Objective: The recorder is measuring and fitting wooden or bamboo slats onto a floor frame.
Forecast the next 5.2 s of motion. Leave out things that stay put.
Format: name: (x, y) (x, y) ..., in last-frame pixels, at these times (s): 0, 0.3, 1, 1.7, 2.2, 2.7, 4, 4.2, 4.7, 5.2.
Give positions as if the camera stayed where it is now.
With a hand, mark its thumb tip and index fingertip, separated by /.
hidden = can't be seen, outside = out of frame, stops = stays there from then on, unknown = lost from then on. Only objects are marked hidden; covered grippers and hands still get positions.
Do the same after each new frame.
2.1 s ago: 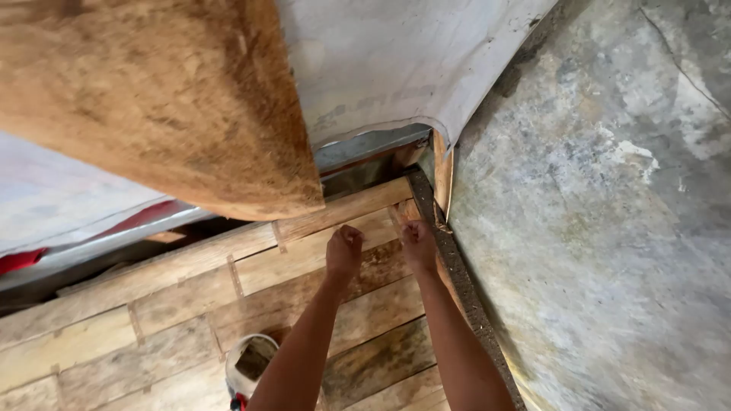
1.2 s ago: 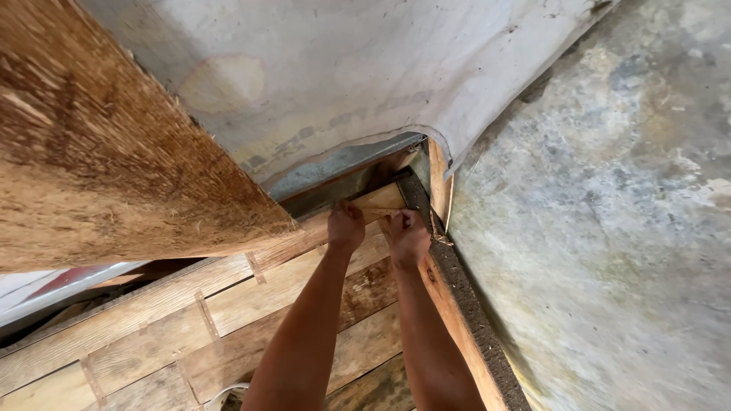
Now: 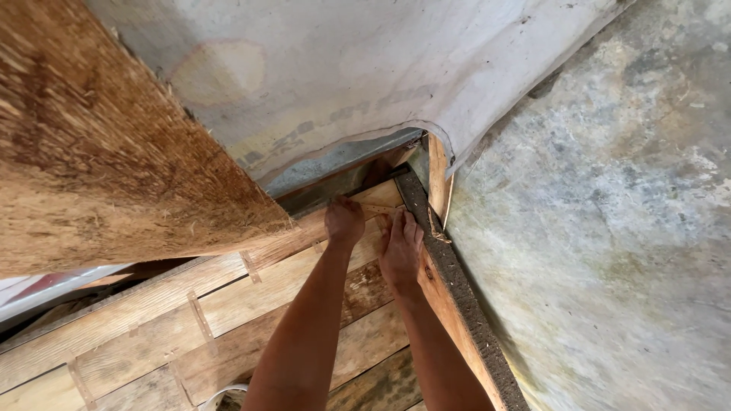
brown paper tape strip: (378, 208) (379, 206) (373, 204) (370, 207) hidden hidden outside outside outside outside
left hand: (354, 201)/(348, 203) (354, 201)/(347, 202) (355, 198)/(350, 206) (354, 204)/(350, 205) (371, 236)/(369, 222) (355, 302)/(356, 303) outside outside outside outside
right hand: (384, 229)/(402, 209) (383, 230)/(405, 206) (368, 233)/(390, 203) (366, 230)/(386, 201) (378, 237)/(388, 201) (374, 238)/(390, 200) outside outside outside outside

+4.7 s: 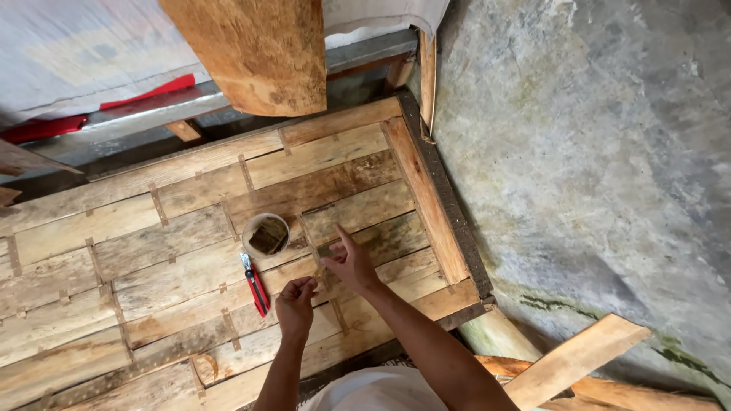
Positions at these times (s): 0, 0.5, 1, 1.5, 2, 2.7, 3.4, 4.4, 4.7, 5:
brown paper tape strip: (319, 271) (294, 265) (264, 243) (264, 246) (279, 252) (384, 282) (448, 285) (471, 260) stops
left hand: (312, 281)/(314, 281) (280, 278)/(283, 278) (255, 249)/(254, 258) (256, 250)/(255, 258) (264, 266)/(268, 274) (367, 286)/(365, 293) (434, 287)/(430, 284) (464, 246)/(463, 237) stops
right hand: (324, 257)/(335, 227) (302, 263)/(306, 252) (278, 272)/(267, 242) (286, 268)/(270, 236) (302, 243)/(299, 238) (397, 278)/(399, 279) (463, 285)/(465, 284) (480, 276)/(482, 281) (480, 279)/(488, 282) (480, 287)/(485, 269)

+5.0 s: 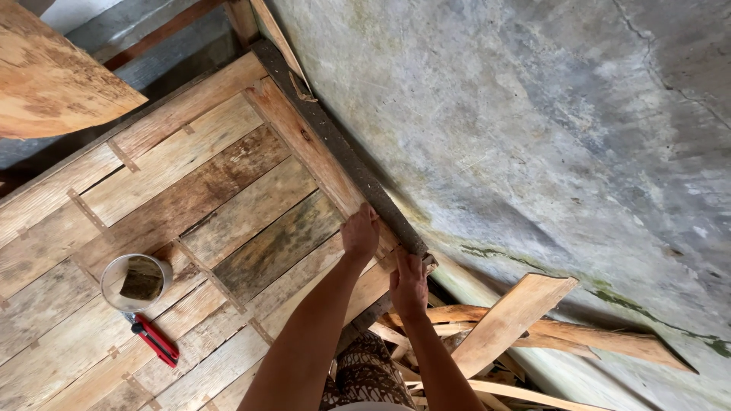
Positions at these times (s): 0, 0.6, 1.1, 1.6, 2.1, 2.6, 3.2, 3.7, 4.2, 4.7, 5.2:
brown paper tape strip: (386, 235) (387, 234) (387, 234) (386, 232) (385, 246) (375, 258) (348, 276) (341, 280) (332, 289) (304, 312) (252, 333)
left hand: (372, 222)/(371, 217) (374, 220)/(371, 214) (376, 218)/(370, 213) (381, 224)/(379, 225) (385, 245)/(384, 247) (374, 257)/(376, 253) (342, 271)/(340, 271) (332, 274)/(333, 275) (323, 288)/(324, 286) (288, 310)/(289, 312) (235, 335)/(239, 337)
right hand: (396, 269)/(397, 247) (395, 270)/(399, 247) (386, 269)/(397, 242) (375, 266)/(395, 238) (375, 267)/(395, 239) (374, 270)/(394, 241) (381, 272)/(397, 246) (392, 279)/(405, 254) (376, 284)/(404, 258) (372, 286)/(401, 261) (273, 315)/(274, 301)

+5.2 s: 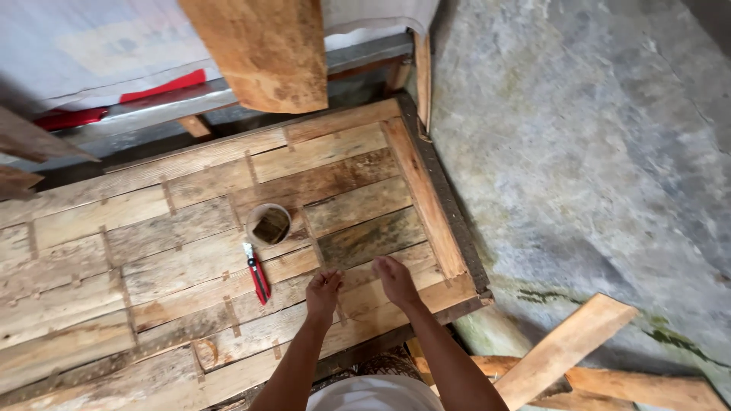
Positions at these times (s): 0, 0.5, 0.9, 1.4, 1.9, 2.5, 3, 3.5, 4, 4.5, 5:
brown paper tape strip: (349, 275) (300, 257) (265, 229) (255, 219) (254, 219) (253, 231) (269, 215) (300, 207) (310, 200) (321, 176) (322, 168)
left hand: (338, 272)/(339, 275) (289, 263)/(293, 267) (255, 238)/(256, 239) (247, 229)/(240, 230) (249, 229)/(240, 230) (249, 238)/(242, 237) (259, 228)/(258, 225) (293, 221)/(292, 218) (302, 216)/(301, 213) (319, 187)/(319, 192) (320, 177)/(322, 184)
right hand: (377, 262)/(375, 256) (308, 251)/(311, 253) (272, 222)/(275, 222) (247, 225)/(267, 210) (249, 229)/(272, 213) (252, 220)/(276, 214) (289, 189)/(286, 196) (307, 195)/(309, 198) (317, 190)/(320, 193) (322, 163)/(326, 164) (322, 155)/(327, 153)

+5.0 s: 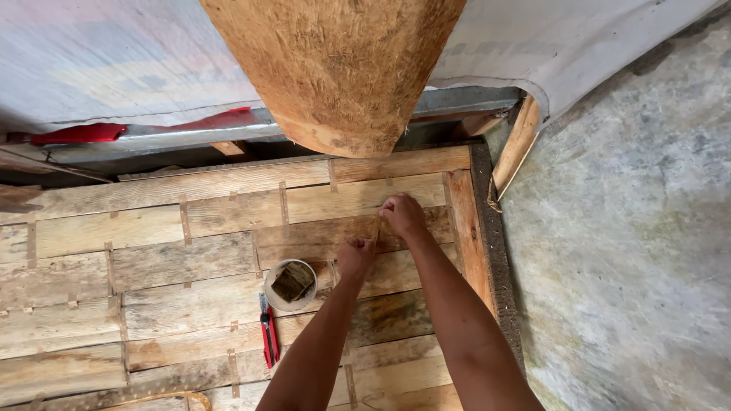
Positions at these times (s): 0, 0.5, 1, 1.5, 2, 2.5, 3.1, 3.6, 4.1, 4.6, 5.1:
left hand: (372, 240)/(372, 246) (372, 238)/(370, 244) (372, 238)/(371, 243) (372, 236)/(373, 244) (372, 233)/(371, 244) (373, 232)/(371, 243) (373, 233)/(371, 244) (376, 234)/(373, 239) (396, 244)/(389, 239) (364, 234)/(359, 214) (365, 226)/(355, 209)
right hand: (379, 212)/(386, 210) (379, 210)/(386, 210) (381, 210)/(387, 209) (378, 205)/(386, 207) (381, 201)/(390, 201) (376, 203)/(393, 204) (373, 214)/(389, 206) (371, 221)/(390, 206) (371, 222)/(391, 201) (380, 216)/(390, 212) (379, 213)/(387, 184)

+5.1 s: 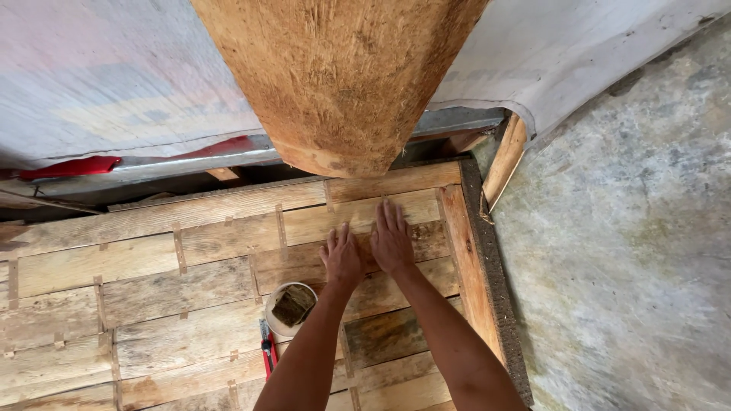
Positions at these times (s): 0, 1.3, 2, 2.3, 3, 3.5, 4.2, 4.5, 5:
left hand: (360, 246)/(350, 229) (374, 223)/(361, 204) (367, 211)/(361, 194) stops
right hand: (374, 232)/(380, 203) (367, 222)/(376, 196) (374, 223)/(376, 192) (378, 221)/(379, 192) (369, 216)/(384, 188) (378, 216)/(387, 187) (381, 213)/(386, 184) (383, 218)/(386, 189) (370, 216)/(389, 184)

